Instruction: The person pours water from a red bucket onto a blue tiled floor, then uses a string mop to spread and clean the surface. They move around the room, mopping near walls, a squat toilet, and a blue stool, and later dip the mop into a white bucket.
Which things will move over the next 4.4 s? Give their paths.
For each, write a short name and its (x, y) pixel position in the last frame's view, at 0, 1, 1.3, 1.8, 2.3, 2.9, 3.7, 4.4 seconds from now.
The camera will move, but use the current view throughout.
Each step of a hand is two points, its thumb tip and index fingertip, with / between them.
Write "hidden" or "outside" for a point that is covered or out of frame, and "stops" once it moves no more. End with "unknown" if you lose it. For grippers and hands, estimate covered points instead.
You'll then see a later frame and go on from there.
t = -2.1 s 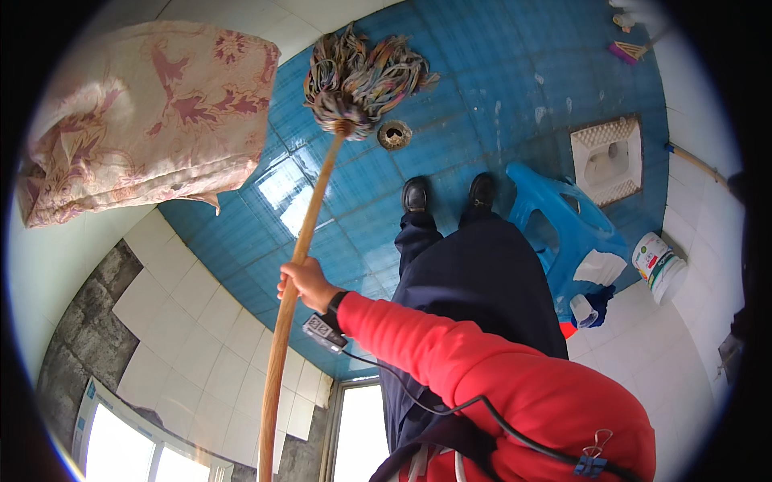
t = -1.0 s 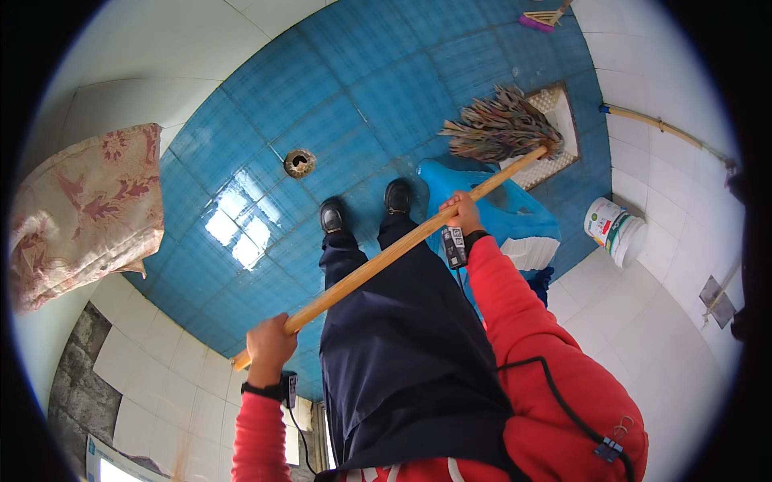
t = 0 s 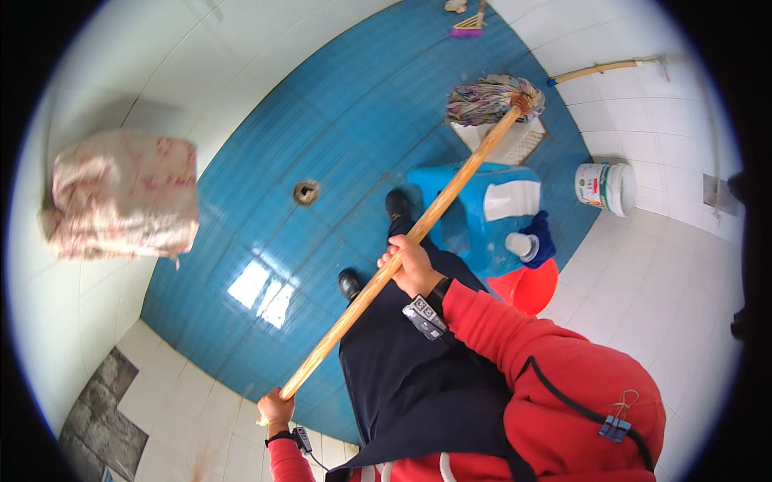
string mop with wooden handle: (437, 208) (337, 267) (365, 202) (436, 148) (460, 129) (281, 141) (399, 18) (243, 163)
left hand: (294, 391)/(284, 396) (250, 456)/(250, 460) (254, 371)/(251, 377) (309, 196)/(301, 198) (277, 292)/(269, 294) (211, 426)/(208, 436) (337, 115)/(318, 128) (224, 431)/(217, 446)
right hand: (391, 238)/(398, 246) (309, 299)/(310, 303) (348, 209)/(349, 213) (438, 146)/(440, 148) (432, 136)/(433, 142) (236, 192)/(237, 205) (378, 32)/(378, 37) (226, 232)/(240, 237)

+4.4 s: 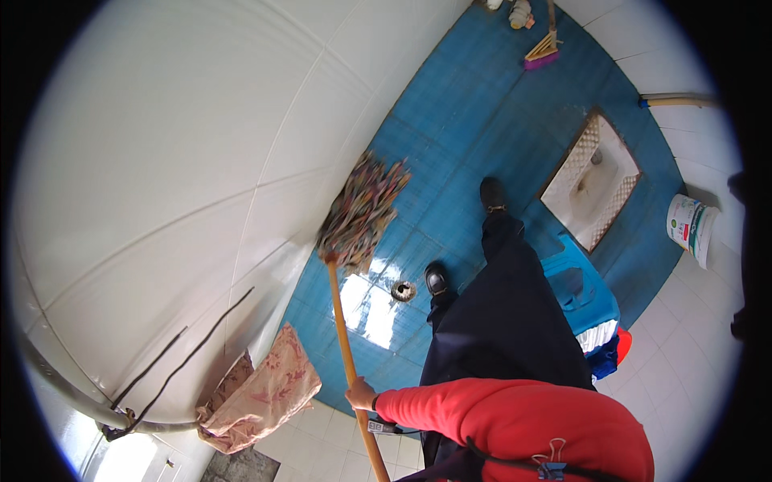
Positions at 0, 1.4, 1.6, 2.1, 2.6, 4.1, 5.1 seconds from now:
string mop with wooden handle: (339, 313) (598, 174) (612, 206) hidden hidden (701, 182) (730, 205)
small broom with purple bristles: (551, 34) (551, 34) (551, 34) (551, 34) (551, 34) (477, 5) outside
left hand: outside (428, 252)/(431, 251) (492, 206)/(510, 205) unknown
right hand: (344, 388)/(355, 384) (572, 175)/(571, 181) (593, 203)/(594, 209) (682, 156)/(682, 143) unknown

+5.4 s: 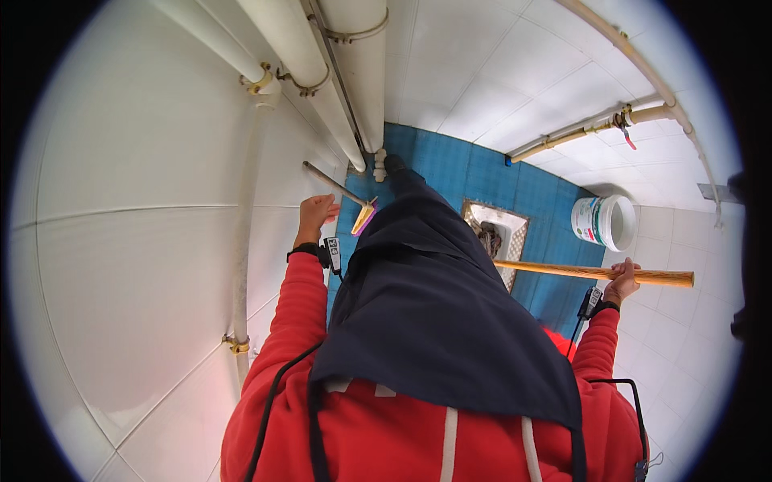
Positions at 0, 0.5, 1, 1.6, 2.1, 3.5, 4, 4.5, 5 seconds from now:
string mop with wooden handle: (567, 270) (573, 269) (552, 248) (612, 274) (571, 186) (571, 229) (519, 196) (480, 187) (471, 193)
left hand: (332, 196)/(332, 200) (313, 215)/(316, 219) (350, 173)/(350, 172) (527, 254)/(531, 229) (615, 212)/(605, 209) (556, 249)/(552, 244) (496, 203)/(494, 199) (462, 193)/(460, 191) (450, 201)/(447, 200)
right hand: (627, 259)/(629, 267) (630, 253)/(631, 260) (590, 219)/(592, 224) (661, 273)/(659, 288) unknown

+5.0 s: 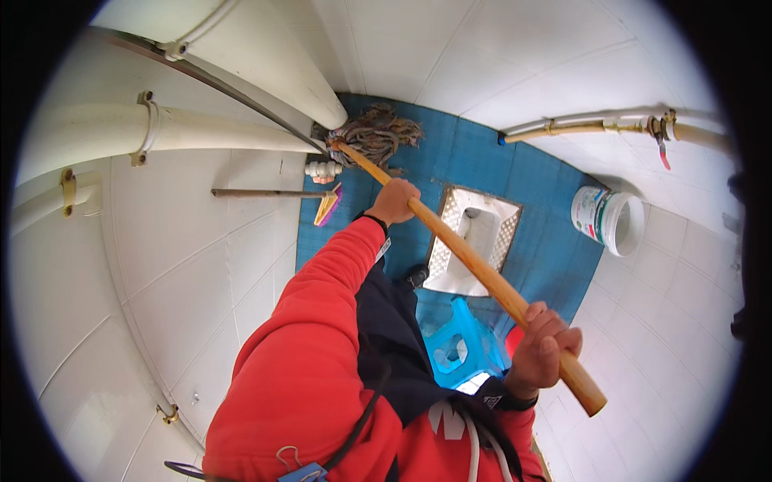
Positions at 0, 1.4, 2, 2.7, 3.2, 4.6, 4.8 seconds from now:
string mop with wooden handle: (428, 218) (530, 327) (545, 301) (576, 294) (603, 298) (532, 403) (498, 342)
left hand: (413, 206)/(409, 205) (516, 315)/(516, 311) (569, 362)/(569, 361) (555, 270)/(549, 269) (574, 308)/(572, 305) (501, 368)/(501, 365) (478, 309)/(476, 304)
right hand: (543, 345)/(548, 352) (590, 436)/(590, 444) unknown

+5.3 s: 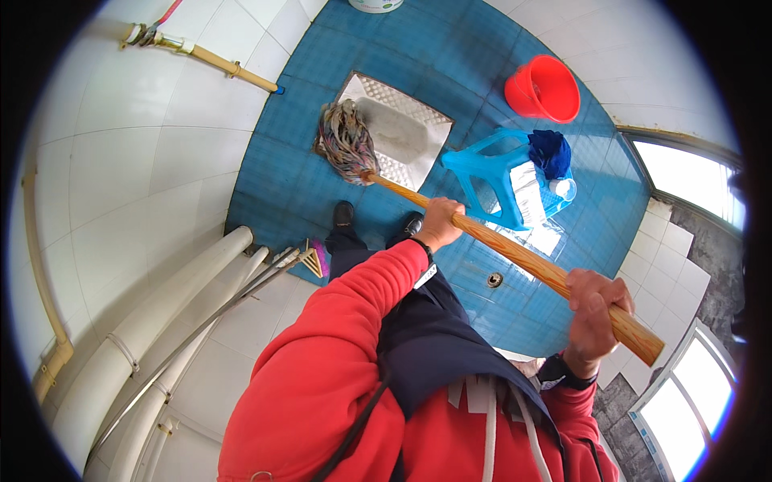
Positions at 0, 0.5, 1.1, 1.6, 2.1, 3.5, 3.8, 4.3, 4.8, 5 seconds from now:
string mop with wooden handle: (458, 221) (494, 204) (290, 96) (348, 208) (389, 222) (347, 62) (369, 93) (262, 73) (228, 125) (203, 96)
left hand: (462, 215)/(457, 218) (503, 194)/(495, 196) (352, 112)/(333, 116) unknown
right hand: (596, 295)/(601, 309) (573, 381)/(592, 378) (391, 135)/(340, 143) (367, 173)/(366, 176) (386, 212)/(391, 225) (400, 71)/(393, 75) (375, 110)/(383, 111) (265, 85)/(266, 90) (257, 125)/(258, 129) (250, 93)/(249, 98)

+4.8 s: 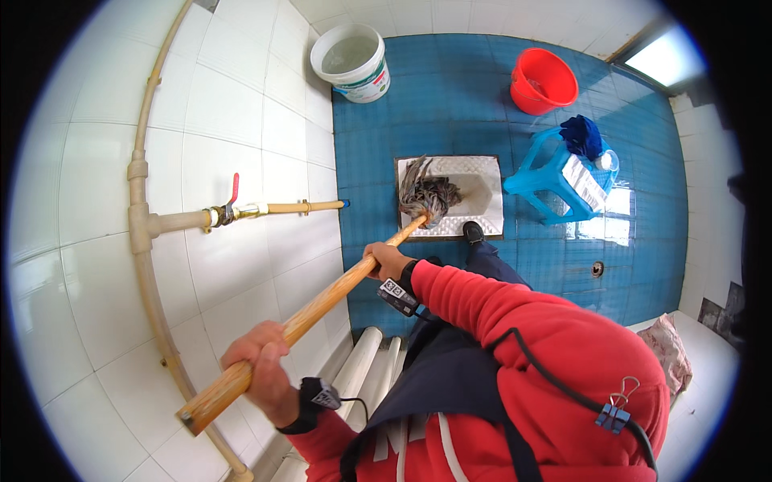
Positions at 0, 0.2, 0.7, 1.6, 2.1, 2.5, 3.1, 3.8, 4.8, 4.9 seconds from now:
string mop with wooden handle: (361, 269) (354, 266) (401, 150) (476, 51) outside outside outside (526, 4) outside outside
left hand: (271, 344)/(264, 362) (231, 404)/(221, 416) unknown
right hand: (364, 250)/(365, 253) (357, 235)/(358, 238) (369, 128)/(360, 141) (426, 65)/(429, 68) (385, 7)/(386, 8) (354, 23)/(352, 24) outside/(431, 1) (531, 26)/(530, 26) (343, 7)/(345, 9) (341, 9)/(343, 13)

